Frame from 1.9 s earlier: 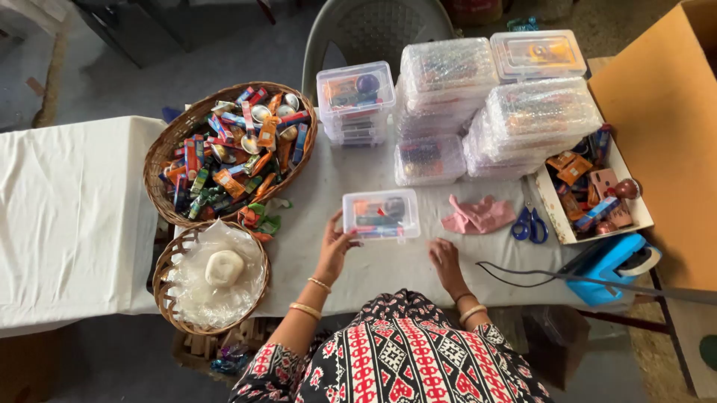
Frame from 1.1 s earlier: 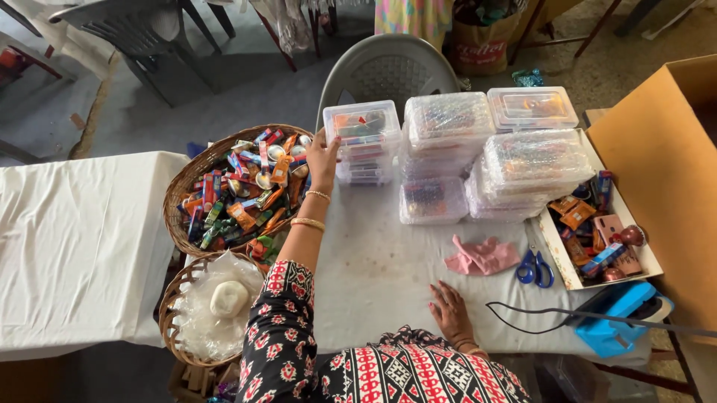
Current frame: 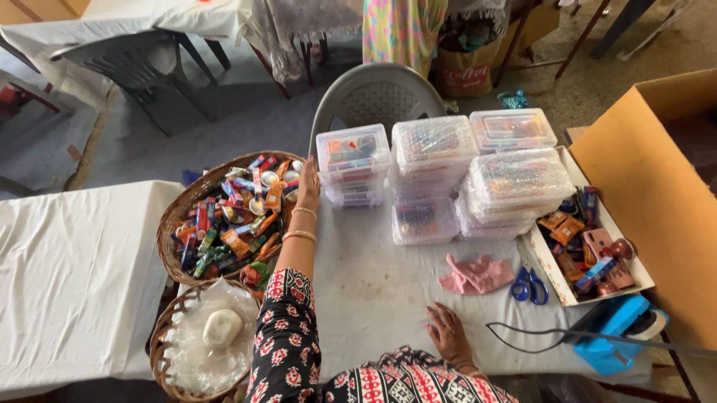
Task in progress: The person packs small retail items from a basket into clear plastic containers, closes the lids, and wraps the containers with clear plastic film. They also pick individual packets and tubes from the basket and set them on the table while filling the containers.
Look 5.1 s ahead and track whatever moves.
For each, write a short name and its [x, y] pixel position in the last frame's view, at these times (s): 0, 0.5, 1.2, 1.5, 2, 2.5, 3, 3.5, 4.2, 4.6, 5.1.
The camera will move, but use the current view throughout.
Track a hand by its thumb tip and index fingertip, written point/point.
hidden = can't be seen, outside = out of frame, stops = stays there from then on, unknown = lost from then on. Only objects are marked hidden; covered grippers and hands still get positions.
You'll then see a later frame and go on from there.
left hand: [309, 157]/[317, 152] [316, 165]/[321, 174] [321, 164]/[325, 169] [324, 170]/[329, 174] [315, 170]/[322, 171] [342, 158]/[324, 142] [354, 256]/[340, 241] [314, 396]/[318, 372] [313, 369]/[316, 361] [323, 341]/[325, 329] [280, 287]/[272, 274]
right hand: [428, 325]/[428, 305] [427, 318]/[427, 297] [425, 317]/[425, 297] [425, 314]/[425, 295] [425, 316]/[425, 297] [429, 318]/[429, 298] [426, 317]/[426, 298] [422, 316]/[421, 296] [443, 371]/[442, 346] [444, 349]/[444, 342] [455, 293]/[455, 286]

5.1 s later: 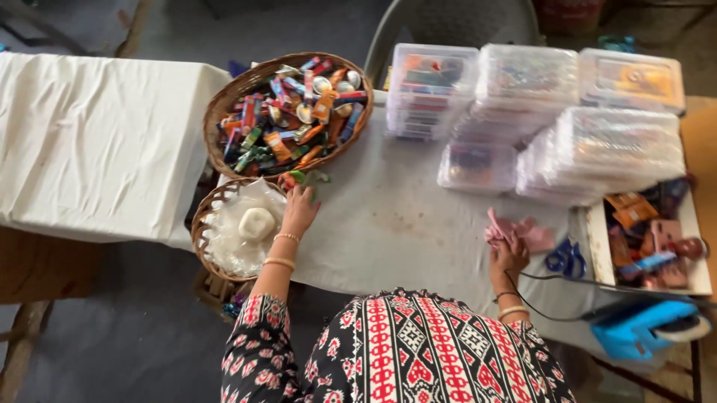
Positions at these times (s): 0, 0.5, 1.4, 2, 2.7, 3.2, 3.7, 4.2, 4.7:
pink cloth: [519, 233] [484, 251] [401, 198] [434, 260] [455, 264] [458, 260] [453, 254] [410, 228] [443, 245]
miniature dark green bottle: hidden hidden hidden [403, 234] [390, 205] stops
small silver cup: hidden [306, 113] [306, 113] [306, 113] [306, 113] [319, 130] [333, 148] [399, 232] [418, 209]
left hand: [320, 203]/[314, 189] [313, 148]/[304, 122] [390, 221]/[392, 219] [391, 240]/[392, 234] [335, 142]/[333, 131] [310, 124]/[305, 103] [338, 159]/[328, 143] [412, 240]/[404, 222] [415, 214]/[411, 201]
right hand: [491, 247]/[494, 241] [469, 265]/[477, 246] [406, 223]/[407, 211] [444, 249]/[435, 254] [463, 271]/[463, 253] [466, 270]/[464, 249] [454, 253]/[458, 244] [413, 226]/[409, 221] [451, 235]/[448, 229]

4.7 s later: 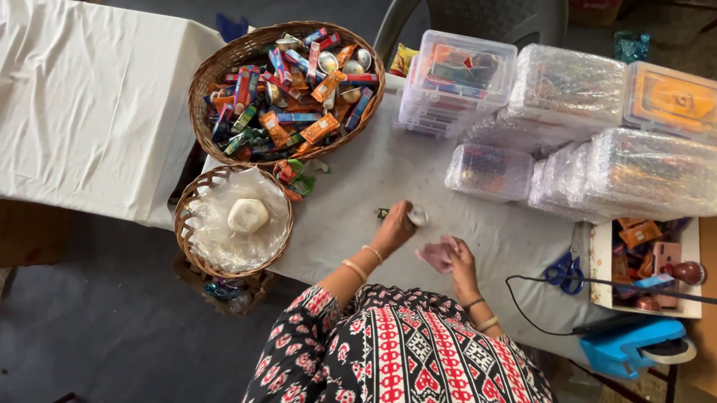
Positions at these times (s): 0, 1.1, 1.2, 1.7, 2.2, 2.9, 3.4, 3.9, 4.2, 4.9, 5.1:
pink cloth: [438, 254] [443, 274] [442, 271] [403, 231] [440, 250] [447, 279] [446, 267] [394, 266] [396, 281] [437, 273] [434, 277]
small silver cup: [417, 216] [396, 186] stops
miniature blue box: [297, 118] [300, 117] [300, 111] [402, 213] [375, 208] [371, 192] stops
small orange packet: [319, 129] [319, 129] [319, 129] [319, 129] [319, 129] [317, 120] [330, 139] [348, 165] [359, 181] [381, 213] [379, 205]
left hand: [413, 221]/[410, 207] [284, 125]/[285, 119] [285, 125]/[286, 118] [394, 231]/[399, 230] [370, 225]/[368, 215] [307, 138]/[307, 114] [328, 153]/[324, 143] [393, 258]/[393, 260] [392, 277]/[392, 276] [366, 244]/[378, 232] [371, 244]/[375, 222]
right hand: [447, 245]/[444, 237] [452, 265]/[448, 259] [450, 264]/[447, 257] [405, 249]/[399, 233] [445, 247]/[441, 235] [448, 283]/[443, 269] [448, 271]/[446, 260] [392, 275]/[386, 245] [401, 282]/[399, 273] [441, 290]/[440, 268] [440, 294]/[438, 276]

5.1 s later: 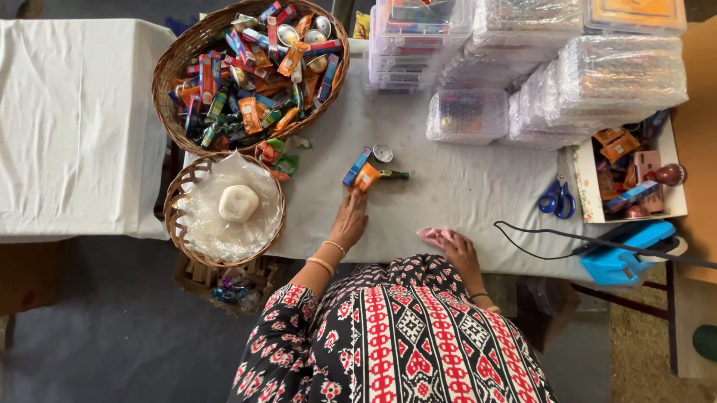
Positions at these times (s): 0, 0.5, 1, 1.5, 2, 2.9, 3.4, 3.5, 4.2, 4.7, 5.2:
pink cloth: [435, 236] [437, 235] [438, 235] [438, 236] [451, 242] [528, 210] stops
left hand: [366, 217]/[366, 194] [364, 203]/[367, 184] [350, 189]/[349, 180] [350, 234]/[348, 209] [351, 236]/[351, 207] [382, 233]/[387, 214] [393, 241]/[409, 212] [392, 243]/[407, 214] [403, 247]/[414, 216] [405, 245]/[416, 216] [394, 243]/[415, 216]
right hand: [444, 251]/[439, 234] [452, 246]/[445, 232] [451, 247]/[446, 232] [451, 247]/[445, 231] [460, 253]/[455, 242] [491, 253]/[498, 240] [683, 269]/[668, 264] outside outside outside outside

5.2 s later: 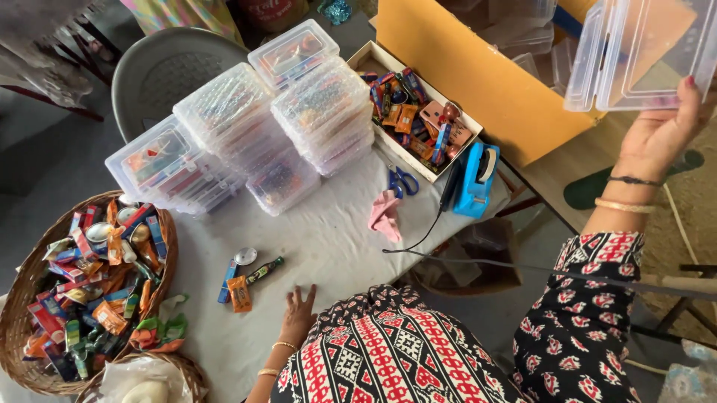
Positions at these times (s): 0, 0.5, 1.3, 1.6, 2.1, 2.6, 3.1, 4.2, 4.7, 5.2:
pink cloth: [384, 214] [384, 214] [384, 214] [384, 214] [369, 230] [276, 261] [300, 258] [335, 268] [311, 270] [335, 230]
empty clear hinged plastic container: [644, 54] [515, 261] [337, 307] [316, 290] [319, 278] [325, 277] [324, 269] [314, 263] [314, 262] [310, 257]
left hand: [314, 317]/[313, 283] [315, 320]/[315, 292] [294, 298]/[317, 298] [278, 302]/[281, 292] [287, 286]/[281, 276] [296, 288]/[291, 272] [297, 282]/[295, 272] [312, 299]/[288, 273] [306, 292]/[287, 265] [262, 298]/[260, 287]
right hand: [689, 86]/[714, 68] [578, 241]/[564, 252] [358, 288]/[351, 289] [343, 268]/[335, 250] [372, 230]/[368, 224] [296, 278]/[271, 268] [308, 267]/[303, 256] [342, 271]/[343, 280] [329, 272]/[319, 270] [347, 257]/[342, 240]

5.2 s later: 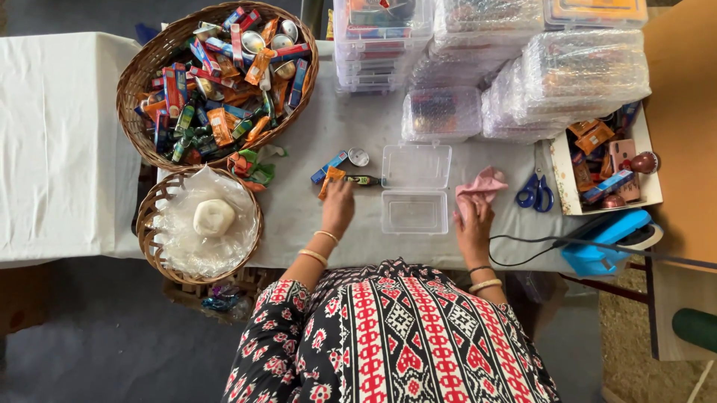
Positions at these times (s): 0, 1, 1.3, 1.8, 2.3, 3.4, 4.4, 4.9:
pink cloth: [482, 187] [468, 194] [465, 193] [466, 201] stops
small transparent plastic bag: hidden hidden hidden [171, 214] [166, 234] [355, 208] [360, 216] [363, 204]
left hand: [352, 197]/[358, 186] [233, 215]/[229, 211] [194, 224]/[178, 214] [187, 217]/[177, 218] [153, 230]/[147, 236] [333, 219]/[330, 193] [347, 239]/[336, 188] [345, 235]/[340, 190]
right hand: [454, 214]/[465, 197] [442, 216]/[453, 200] [452, 199]/[462, 187] [435, 200]/[443, 188] [433, 200]/[437, 185] [385, 209]/[392, 207] [391, 214]/[385, 200] [397, 212]/[389, 183]

